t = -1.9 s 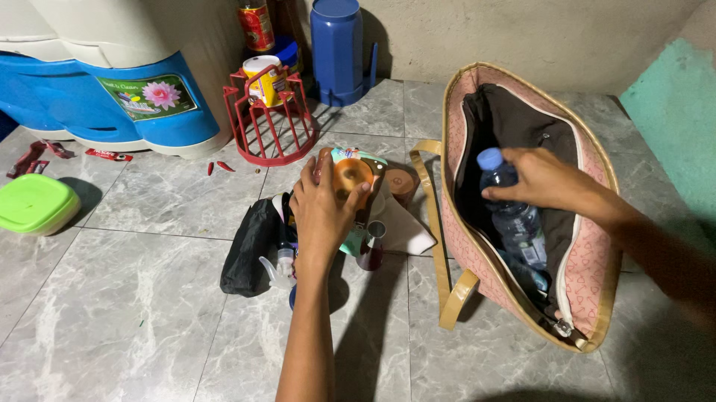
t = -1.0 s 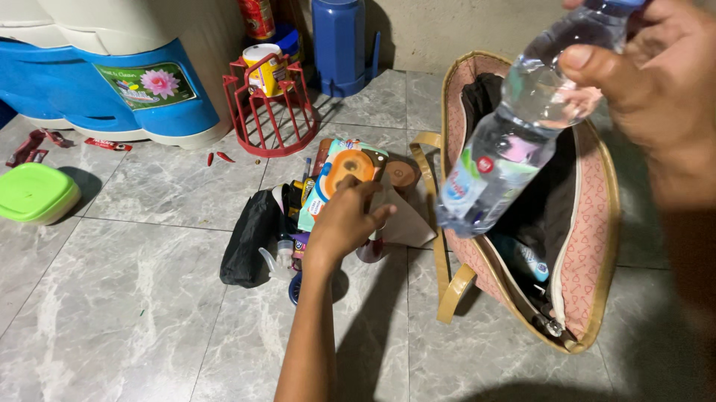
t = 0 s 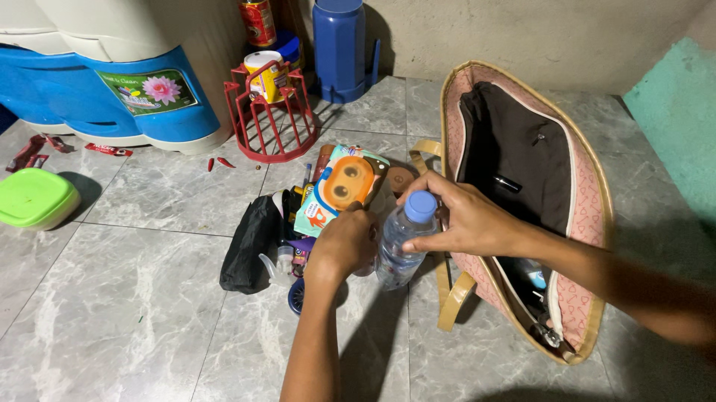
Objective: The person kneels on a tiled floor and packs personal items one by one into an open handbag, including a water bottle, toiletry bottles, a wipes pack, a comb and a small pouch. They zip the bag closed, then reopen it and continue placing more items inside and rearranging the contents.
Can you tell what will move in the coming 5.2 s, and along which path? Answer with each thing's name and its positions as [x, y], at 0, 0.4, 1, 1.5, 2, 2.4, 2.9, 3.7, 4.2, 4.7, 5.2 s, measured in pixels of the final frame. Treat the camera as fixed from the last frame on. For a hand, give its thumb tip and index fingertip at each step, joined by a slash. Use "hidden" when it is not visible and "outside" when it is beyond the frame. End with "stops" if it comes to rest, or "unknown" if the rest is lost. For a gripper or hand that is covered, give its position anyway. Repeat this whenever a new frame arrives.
yellow and white ID card in clear holder: hidden hidden hidden hidden [508, 208] [482, 126] [327, 147] [275, 216] [274, 224] [274, 236] [274, 236]
small light blue powder bottle: [535, 276] [535, 276] [535, 276] [535, 276] [535, 276] [535, 276] [535, 276] [535, 276] [535, 276] [526, 251] [517, 227]
left hand: [368, 241]/[374, 233] [384, 253]/[375, 226] [371, 235]/[375, 189] [380, 236]/[375, 189] [364, 204]/[367, 181] [394, 175]/[399, 140] [329, 159]/[326, 142] [282, 218]/[253, 195] [292, 207]/[254, 189] [347, 179]/[319, 143] [367, 182]/[346, 146]
right hand: [408, 250]/[405, 199] [417, 255]/[407, 199] [504, 238]/[502, 234] [513, 246]/[519, 245] [522, 188]/[514, 187] [504, 95]/[502, 87] [427, 126]/[401, 101] [497, 242]/[494, 230] [507, 247]/[492, 237] [516, 257]/[510, 250] [507, 232]/[494, 207]

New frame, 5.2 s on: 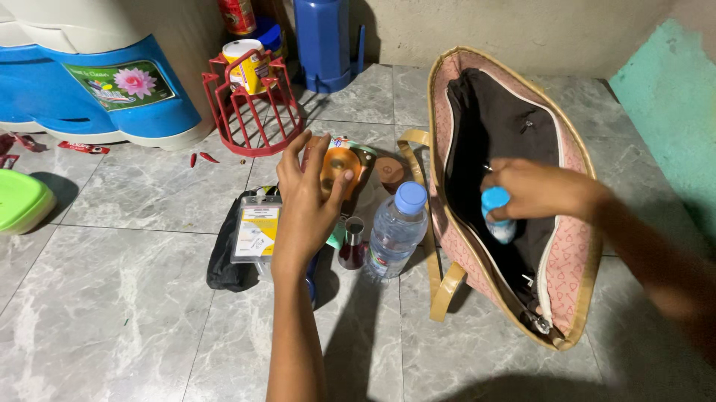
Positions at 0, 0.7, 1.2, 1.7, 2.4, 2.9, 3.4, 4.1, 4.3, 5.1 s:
small light blue powder bottle: [499, 214] [415, 95] [335, 161] [315, 205] [322, 241] [326, 244] [332, 258] [333, 261] [333, 262] [329, 269]
left hand: [349, 173]/[327, 137] [383, 165]/[357, 102] [356, 179]/[316, 126] [340, 224]/[318, 187] [331, 265]/[318, 209] [332, 270]/[325, 215] [332, 283]/[339, 242] [338, 283]/[339, 244] [335, 286]/[336, 243] [349, 217]/[334, 189]
right hand: [491, 220]/[479, 195] [429, 111]/[428, 53] [369, 162]/[344, 98] [448, 105]/[443, 86] [485, 142]/[496, 137] [465, 153]/[481, 140] [472, 159]/[487, 142] [471, 162]/[485, 147] [473, 162]/[486, 149] [490, 165]/[493, 162]

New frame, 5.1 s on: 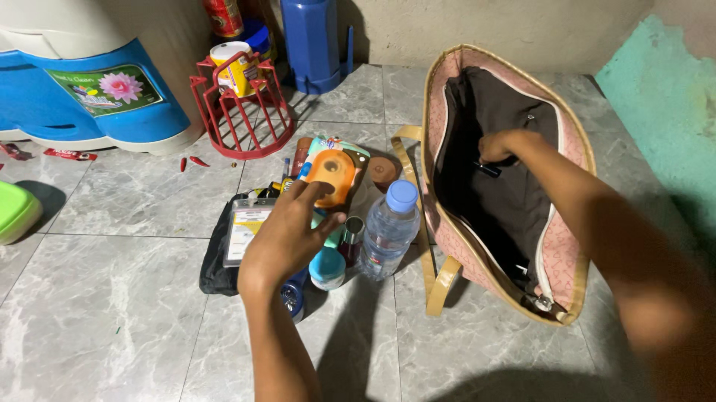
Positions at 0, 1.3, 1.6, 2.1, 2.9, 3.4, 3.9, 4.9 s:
small dark cosmetic tube: [488, 169] hidden [500, 204] [511, 149] [409, 115] [280, 173] hidden hidden
left hand: [346, 216]/[330, 189] [343, 213]/[326, 188] [345, 212]/[327, 188] [342, 196]/[325, 172] [412, 139]/[403, 94] [295, 174]/[278, 159] [272, 206]/[263, 210] [347, 146]/[346, 128]
right hand: [485, 161]/[489, 158] [469, 204]/[480, 203] [477, 198]/[481, 191] [504, 141]/[511, 123] [435, 124]/[431, 93] [422, 134]/[414, 104] [450, 128]/[443, 108] [507, 273]/[506, 271]

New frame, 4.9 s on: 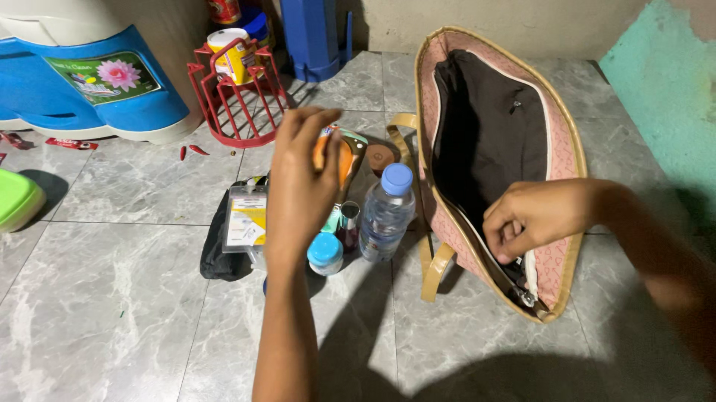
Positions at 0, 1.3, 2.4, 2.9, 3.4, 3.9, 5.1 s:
pink handbag with tan trim: [499, 174] [504, 177] [501, 175] [501, 174] [507, 159] [500, 161] [497, 154]
left hand: [339, 133]/[338, 114] [485, 213]/[489, 194] [545, 253]/[554, 244] [536, 244]/[536, 231] [527, 202]/[524, 177] [536, 255]/[564, 245] [542, 275]/[564, 272]
right hand: [500, 260]/[499, 258] [512, 268]/[513, 263] [542, 236]/[518, 232] [529, 216]/[525, 225] [525, 160]/[517, 169] [541, 229]/[527, 220] [499, 197]/[511, 190]

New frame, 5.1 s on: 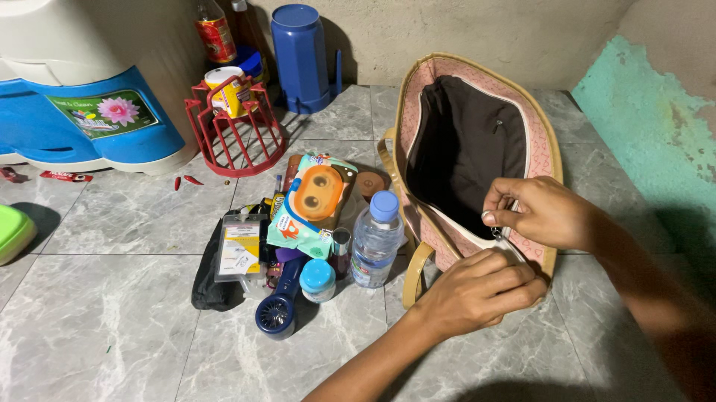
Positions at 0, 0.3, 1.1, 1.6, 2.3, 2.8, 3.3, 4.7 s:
left hand: [525, 293]/[544, 289] [530, 310]/[557, 303] [524, 308]/[551, 299] [526, 314]/[556, 301] [529, 319]/[556, 317] [536, 325]/[559, 320] [533, 326]/[549, 324] [514, 281]/[464, 204]
right hand: [482, 219]/[493, 212] [483, 211]/[494, 204] [481, 184]/[486, 179] [473, 163]/[480, 157] [460, 129]/[464, 124] [446, 105]/[453, 100] [433, 83]/[439, 77] [481, 148]/[484, 118]

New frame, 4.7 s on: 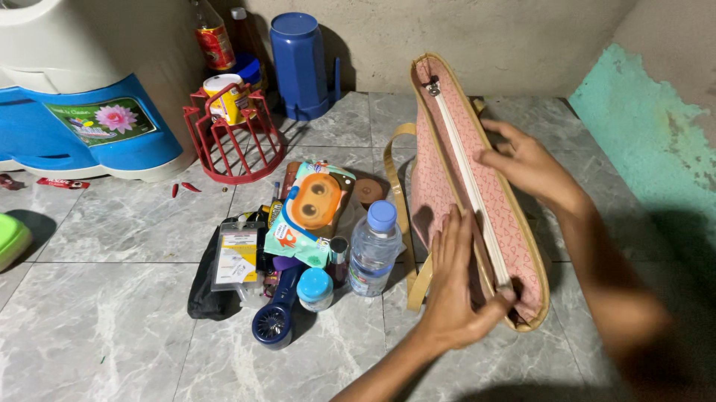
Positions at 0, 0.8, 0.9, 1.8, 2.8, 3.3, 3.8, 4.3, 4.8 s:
pink handbag with tan trim: [473, 193] [491, 169] [494, 172] [515, 200] [510, 191] [508, 177] stops
left hand: [512, 291]/[461, 213] [439, 211]/[451, 192] [430, 208]/[431, 192] [434, 216]/[471, 221] [467, 223]/[447, 201] [448, 252]/[436, 239] [455, 248]/[463, 244] [445, 248]/[463, 235] [457, 246]/[452, 245]
right hand: [479, 157]/[481, 126] [514, 125]/[508, 123] [522, 126]/[516, 124] [528, 131]/[515, 143] [530, 127]/[532, 128] [528, 119]/[527, 122] [529, 174]/[555, 167] [531, 142]/[532, 148] [533, 143]/[533, 147]

